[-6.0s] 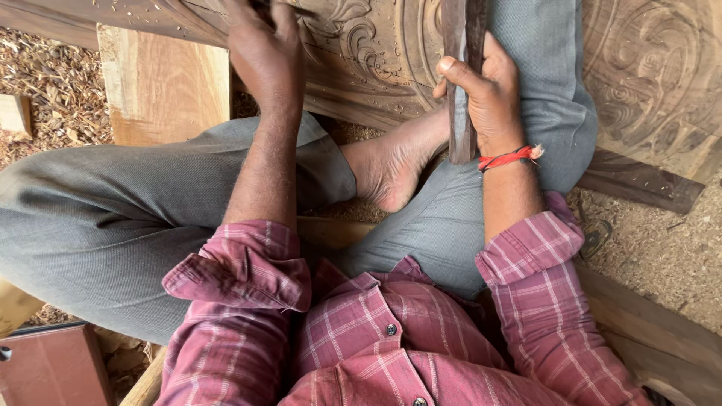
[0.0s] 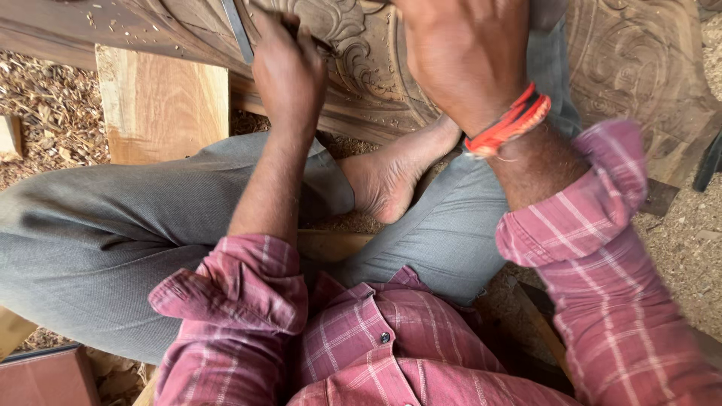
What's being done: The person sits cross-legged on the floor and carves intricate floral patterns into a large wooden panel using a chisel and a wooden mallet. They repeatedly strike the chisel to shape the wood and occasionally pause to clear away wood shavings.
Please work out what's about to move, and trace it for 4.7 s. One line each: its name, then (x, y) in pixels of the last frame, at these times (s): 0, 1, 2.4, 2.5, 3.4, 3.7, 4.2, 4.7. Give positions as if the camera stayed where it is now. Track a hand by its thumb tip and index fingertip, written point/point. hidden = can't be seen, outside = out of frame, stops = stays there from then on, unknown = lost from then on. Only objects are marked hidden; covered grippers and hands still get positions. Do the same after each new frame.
thin dark metal chisel: (293, 27) (284, 103) (271, 102) (267, 102) (275, 101) stops
dark wooden stick mallet: (496, 7) (477, 88) (479, 85) (478, 87) stops
left hand: (301, 30)/(289, 22) (293, 98)/(284, 95) (278, 93)/(273, 91) (275, 94)/(269, 88) (280, 93)/(276, 85) (280, 91)/(276, 83) (275, 91)/(267, 82) (283, 93)/(271, 84)
right hand: (418, 16)/outside (453, 109)/(458, 85) stops

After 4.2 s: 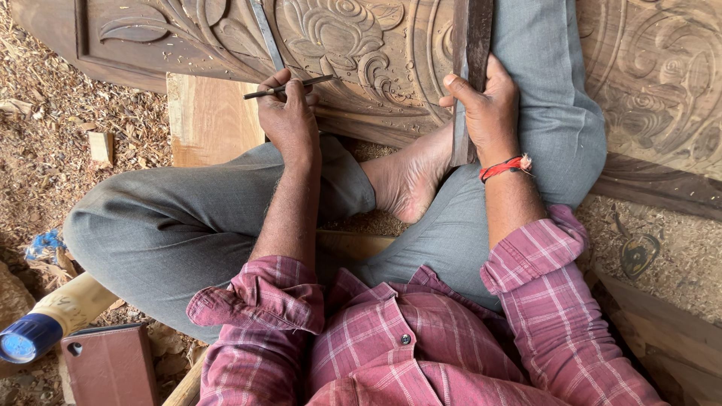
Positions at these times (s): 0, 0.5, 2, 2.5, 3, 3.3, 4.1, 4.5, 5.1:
thin dark metal chisel: (289, 87) (292, 89) (321, 32) (331, 37) (340, 43) (346, 46) (325, 101) (337, 114) (333, 111)
dark wooden stick mallet: (470, 61) (469, 64) (470, 59) (458, 57) (414, 60) (389, 66) (435, 69) (414, 148) (398, 144)
left hand: (292, 80)/(287, 74) (298, 82)/(290, 76) (316, 17)/(313, 17) unknown
right hand: (448, 76)/(455, 51) (446, 81)/(454, 56) (446, 80)/(453, 57) (428, 78)/(454, 41) (383, 107)/(422, 44) (381, 116)/(409, 54) (415, 103)/(453, 48) (417, 117)/(417, 114) (395, 119)/(406, 109)

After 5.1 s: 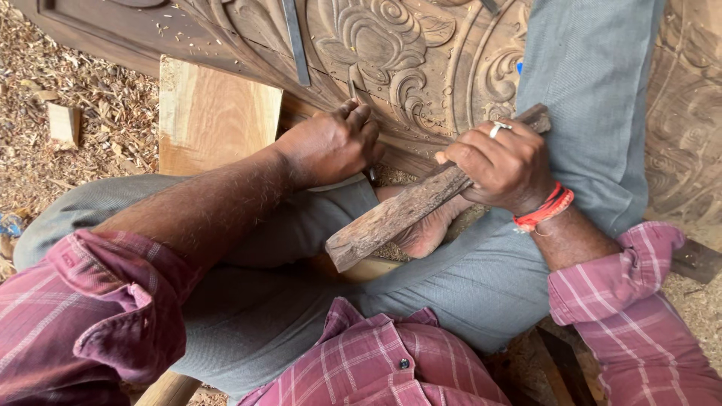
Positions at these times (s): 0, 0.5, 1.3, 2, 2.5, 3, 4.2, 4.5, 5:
thin dark metal chisel: (362, 126) (361, 125) (355, 118) (350, 112) (352, 110) (348, 107) (349, 108) (353, 111) (347, 104)
dark wooden stick mallet: (438, 187) (436, 169) (443, 164) (437, 156) (434, 156) (432, 153) (433, 154) (429, 164) (430, 156)
left hand: (366, 149)/(371, 135) (361, 148)/(364, 136) (352, 142)/(353, 133) (347, 141)/(345, 137) (351, 141)/(347, 134) (346, 133)/(355, 128) (343, 135)/(343, 134) (345, 132)/(338, 131) (342, 131)/(331, 130)
right hand: (439, 158)/(455, 151) (433, 170)/(458, 150) (457, 134)/(463, 140) (462, 141)/(461, 140) (464, 141)/(462, 144) (459, 136)/(457, 143) (456, 140)/(458, 142) (456, 148)/(456, 149) (459, 142)/(458, 147)

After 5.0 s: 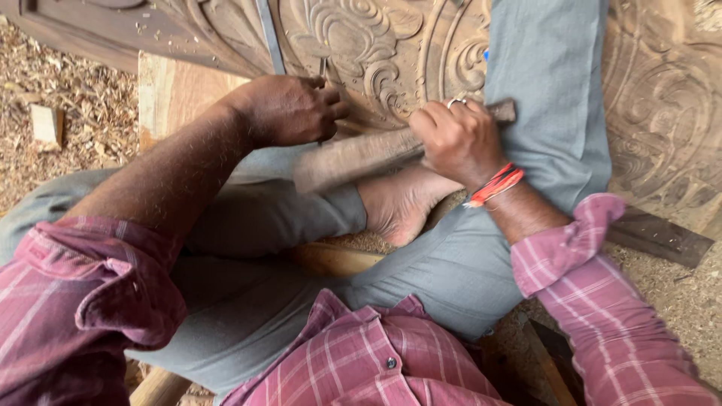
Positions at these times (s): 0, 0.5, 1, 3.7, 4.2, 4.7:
thin dark metal chisel: (322, 99) (326, 66) (239, 91) hidden (310, 26) (298, 31)
dark wooden stick mallet: (404, 143) (427, 124) (492, 72) hidden hidden (420, 29)
left hand: (319, 125)/(308, 125) (304, 67)/(329, 62) (257, 85)/(242, 54) unknown
right hand: (431, 128)/(429, 132) (456, 100)/(465, 98) (446, 128)/(468, 117) unknown

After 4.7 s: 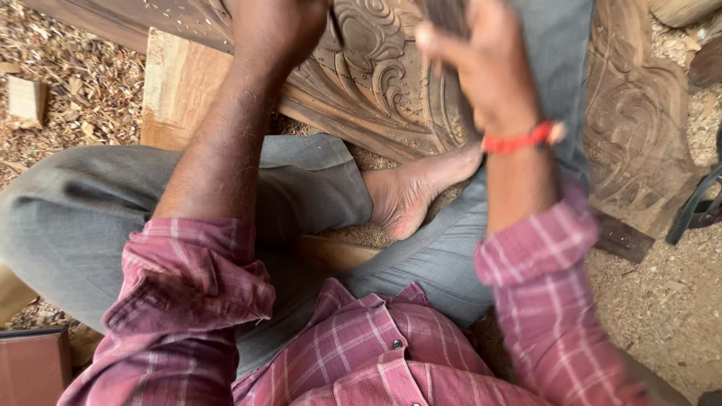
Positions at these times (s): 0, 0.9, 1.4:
thin dark metal chisel: (315, 23) (293, 28) (286, 17)
dark wooden stick mallet: (453, 39) (505, 137) (507, 124)
right hand: (424, 39)/outside (491, 141)/(485, 125) (493, 134)/(489, 111)

